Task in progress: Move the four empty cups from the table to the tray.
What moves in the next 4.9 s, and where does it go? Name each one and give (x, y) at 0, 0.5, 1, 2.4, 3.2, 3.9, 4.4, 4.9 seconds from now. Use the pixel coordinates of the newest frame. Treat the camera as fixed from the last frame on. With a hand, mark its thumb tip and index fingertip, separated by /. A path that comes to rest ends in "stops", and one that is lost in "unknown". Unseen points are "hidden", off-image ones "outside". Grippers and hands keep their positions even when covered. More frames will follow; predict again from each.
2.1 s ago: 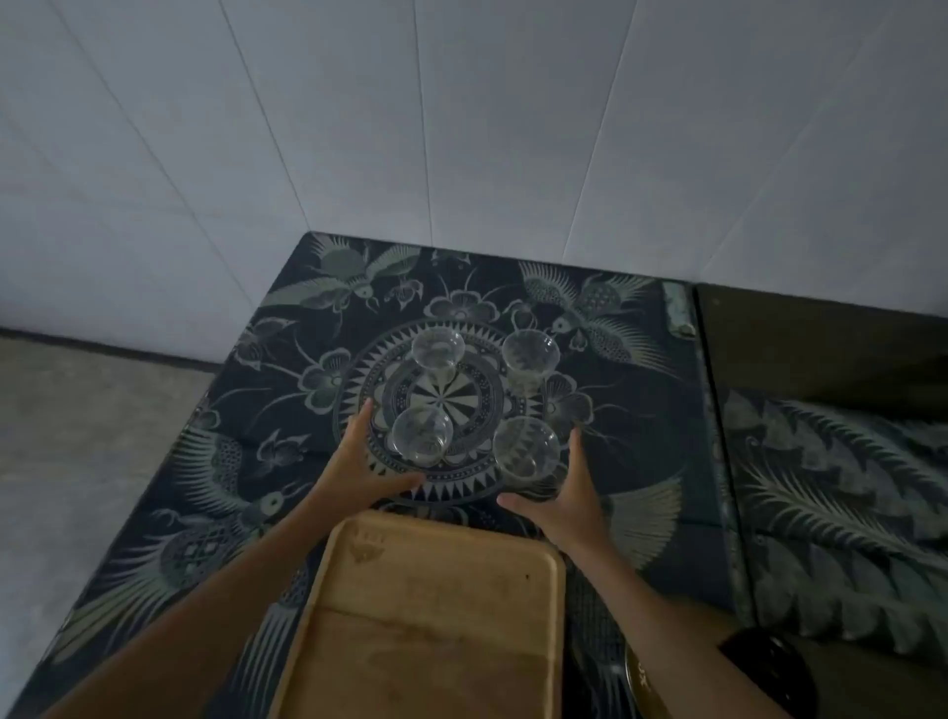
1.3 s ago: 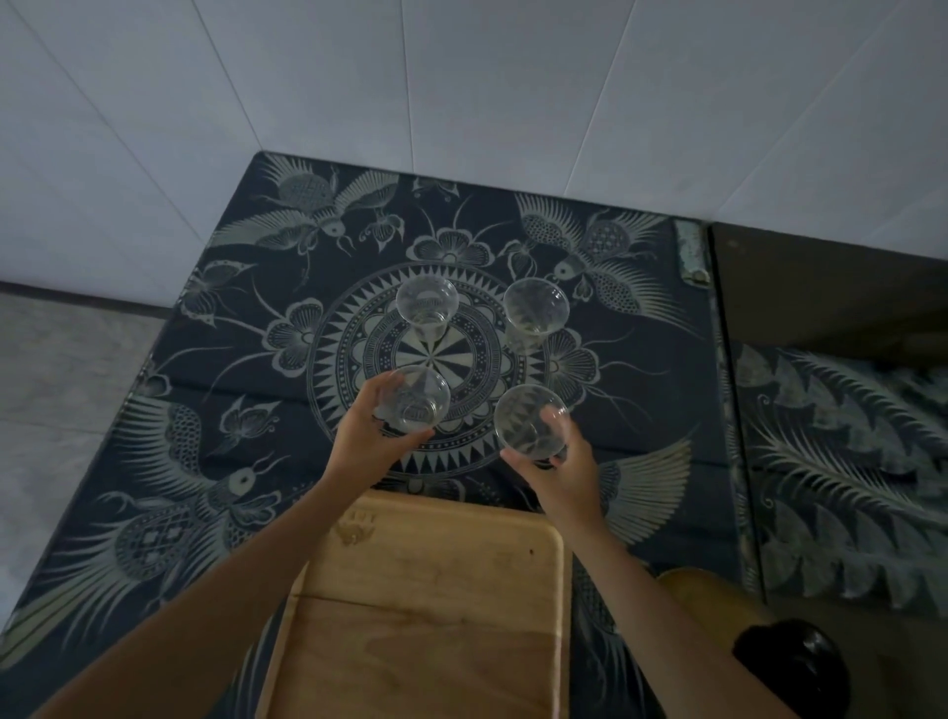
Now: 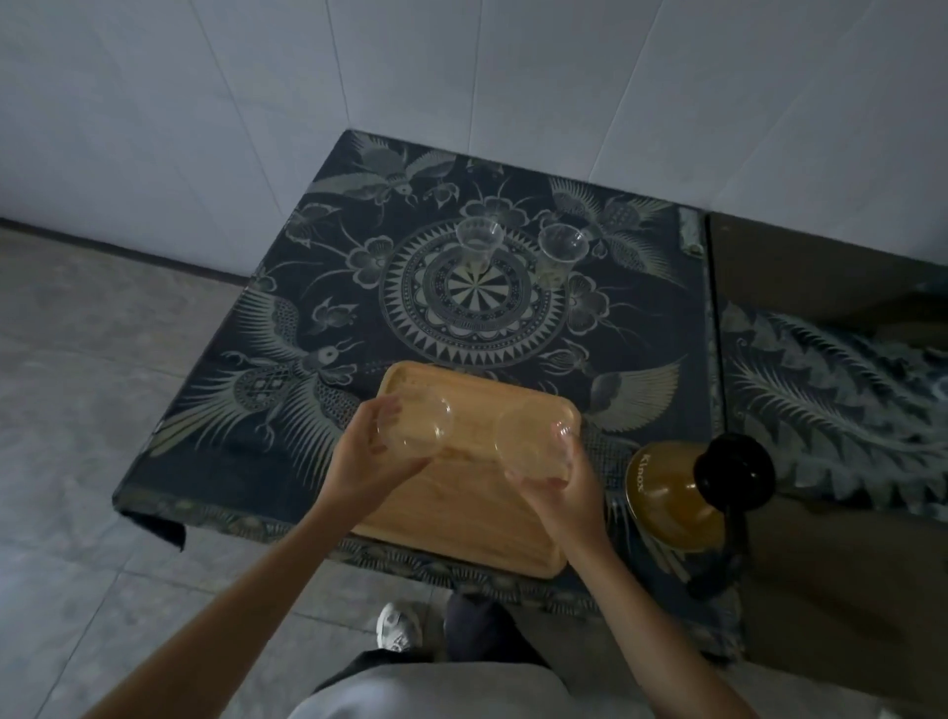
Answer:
clear plastic cup: (413, 426) (407, 486) stops
clear plastic cup: (533, 443) (524, 509) stops
clear plastic cup: (478, 240) (478, 240) (478, 240) (478, 240) (480, 237) (467, 238) (447, 302) (442, 384)
clear plastic cup: (560, 251) (560, 251) (560, 251) (560, 251) (562, 247) (588, 236) (574, 308) (548, 397)
left hand: (432, 461)/(399, 402) (420, 530)/(396, 464) (425, 535)/(395, 466) (461, 284)/(401, 236) (497, 255)/(471, 231) (484, 260)/(453, 231) (460, 336)/(436, 295) (446, 421)/(434, 366)
right hand: (507, 472)/(551, 424) (491, 541)/(534, 491) (496, 551)/(539, 502) (551, 288)/(606, 260) (540, 266)/(573, 251) (567, 262)/(596, 243) (554, 340)/(584, 307) (530, 429)/(556, 393)

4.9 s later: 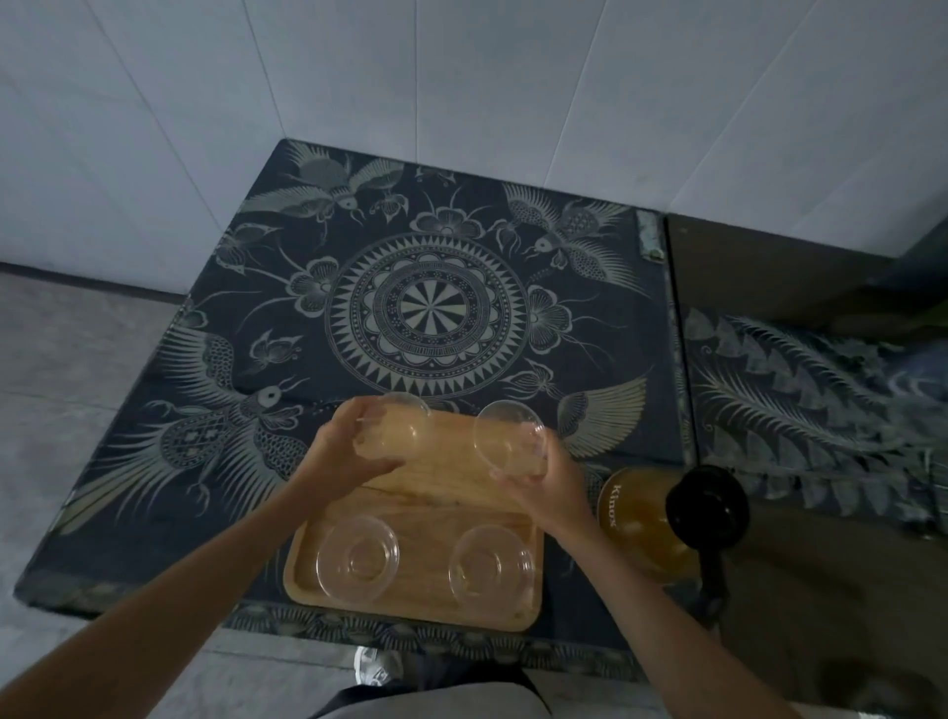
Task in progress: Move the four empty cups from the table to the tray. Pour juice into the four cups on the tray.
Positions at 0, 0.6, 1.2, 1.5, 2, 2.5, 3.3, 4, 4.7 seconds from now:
clear plastic cup: (510, 437) (498, 451) stops
glass juice pot with black lid and handle: (664, 519) (664, 519) (664, 519) (664, 519) (656, 520) (650, 521) (635, 526) (626, 528) (617, 555)
left hand: (401, 470)/(384, 408) (395, 480)/(383, 407) (395, 502)/(358, 375) (441, 522)/(400, 376) (676, 617)/(644, 451) (721, 600)/(638, 475) (700, 583)/(621, 495) (690, 604)/(584, 541) (667, 641)/(578, 581)
right hand: (492, 474)/(518, 430) (484, 496)/(517, 434) (530, 524)/(574, 445) (644, 547)/(684, 497) (694, 588)/(714, 530) (744, 570)/(732, 529) (722, 525)/(677, 506) (721, 535)/(642, 548) (641, 567)/(565, 596)

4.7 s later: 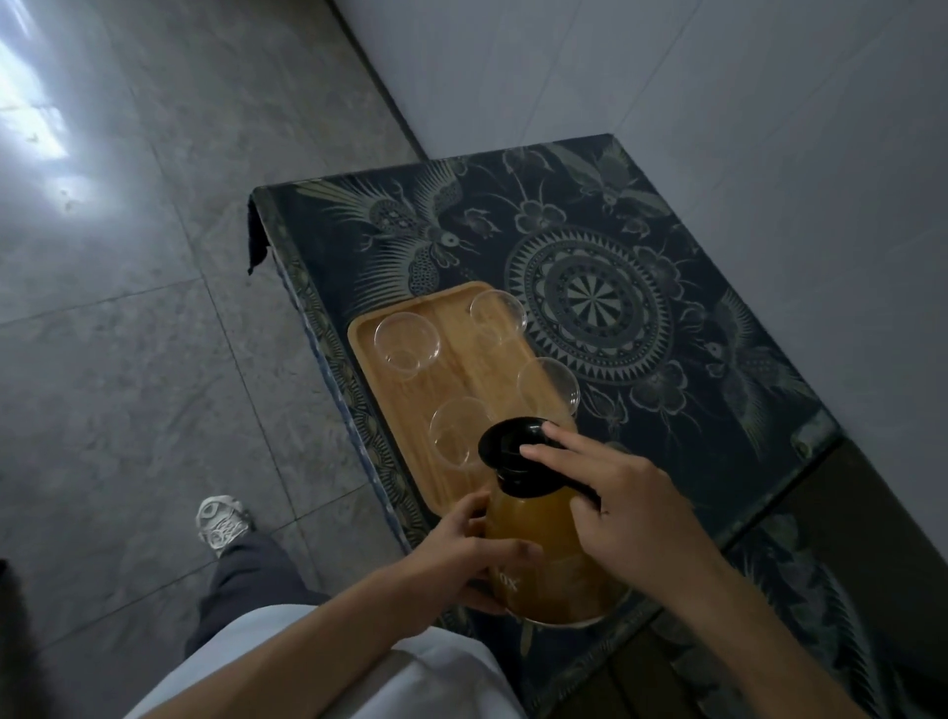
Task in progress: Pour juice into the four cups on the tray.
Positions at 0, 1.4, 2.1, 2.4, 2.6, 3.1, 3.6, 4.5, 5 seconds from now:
glass juice pot with black lid and handle: (550, 535) (539, 514) (540, 518) (543, 518) (546, 519) (549, 515) (552, 514) (548, 513) (614, 512)
left hand: (543, 557)/(514, 498) (531, 533)/(519, 507) (532, 536)/(521, 513) (532, 534)/(523, 514) (535, 535)/(525, 513) (538, 531)/(529, 510) (540, 530)/(532, 509) (548, 537)/(517, 488) (611, 525)/(565, 469)
right hand: (581, 493)/(521, 439) (553, 463)/(486, 427) (549, 462)/(483, 427) (553, 464)/(486, 429) (556, 460)/(489, 429) (554, 457)/(488, 424) (556, 452)/(488, 420) (588, 484)/(521, 419) (655, 477)/(604, 416)

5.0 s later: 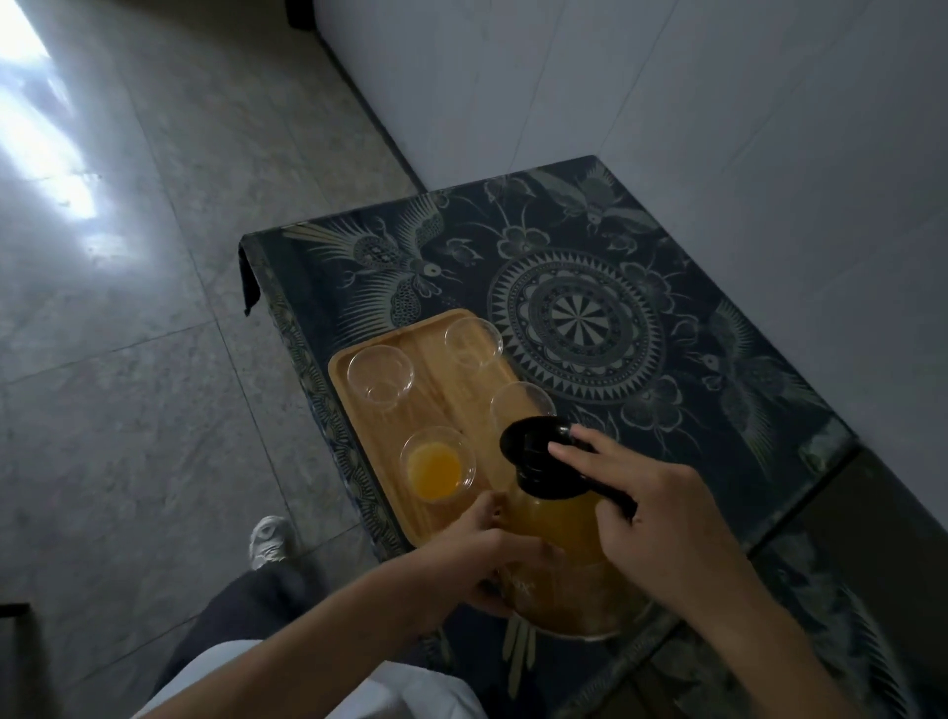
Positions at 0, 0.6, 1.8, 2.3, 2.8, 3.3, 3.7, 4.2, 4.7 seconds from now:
glass juice pot with black lid and handle: (567, 540) (593, 504) (585, 473) (588, 471) (591, 465) stops
left hand: (564, 554)/(532, 495) (588, 507)/(567, 477) (571, 466)/(568, 481) (574, 460)/(569, 480) (577, 449)/(575, 476) (578, 455)/(575, 479) (576, 462)/(577, 483) (572, 451)/(576, 480) (580, 454)/(578, 484)
right hand: (608, 501)/(548, 440) (625, 456)/(565, 410) (598, 408)/(539, 381) (601, 406)/(542, 377) (601, 401)/(544, 374) (600, 397)/(544, 372) (596, 397)/(540, 375) (594, 394)/(537, 371) (601, 394)/(545, 368)

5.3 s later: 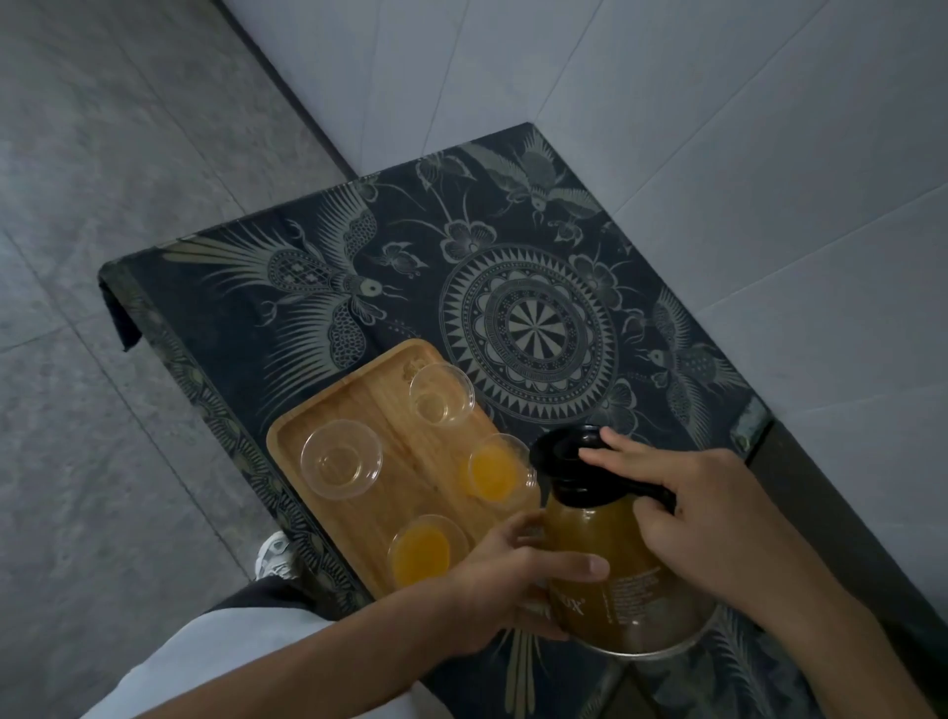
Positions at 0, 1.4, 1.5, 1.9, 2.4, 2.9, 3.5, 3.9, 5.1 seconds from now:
glass juice pot with black lid and handle: (616, 560) (553, 444) (552, 444) (552, 445) (552, 443) (554, 445) (555, 447) stops
left hand: (607, 572)/(567, 513) (551, 452)/(529, 446) (549, 448)/(530, 448) (544, 453)/(532, 456) (543, 452)/(534, 457) (540, 449)/(538, 457) (542, 448)/(544, 457) (541, 450)/(542, 459) (540, 454)/(539, 466)
right hand: (642, 502)/(576, 448) (552, 374)/(482, 335) (549, 372)/(481, 342) (540, 370)/(476, 357) (534, 364)/(471, 354) (539, 372)/(470, 355) (534, 373)/(467, 357) (534, 368)/(468, 356) (535, 376)/(469, 356)

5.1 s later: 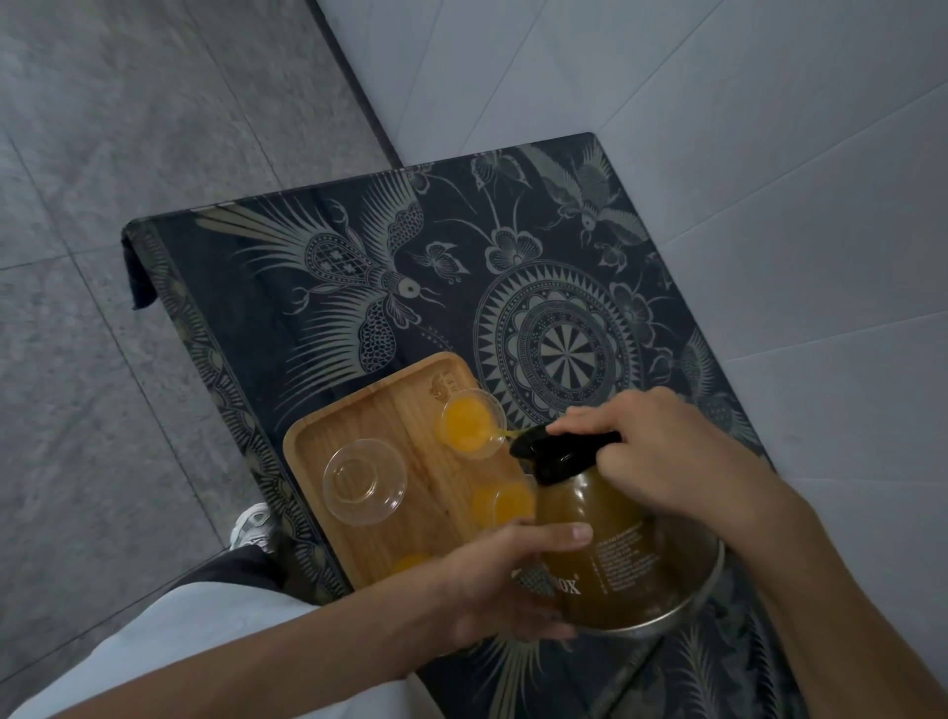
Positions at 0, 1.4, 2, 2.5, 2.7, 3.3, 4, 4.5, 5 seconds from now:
glass juice pot with black lid and handle: (615, 538) (540, 621) (510, 609) (495, 602) (494, 604) (499, 592) stops
left hand: (597, 535)/(575, 528) (495, 623)/(484, 555) (465, 616)/(469, 569) (443, 610)/(465, 579) (434, 617)/(467, 580) (440, 607)/(468, 572) (439, 598)/(466, 571) (437, 593)/(461, 567) (434, 594)/(461, 565)
right hand: (613, 458)/(534, 412) (565, 541)/(470, 515) (508, 528)/(406, 508) (474, 517)/(376, 509) (459, 515)/(370, 508) (449, 503)/(375, 505) (445, 503)/(367, 507) (443, 503)/(366, 507) (438, 498)/(366, 503)

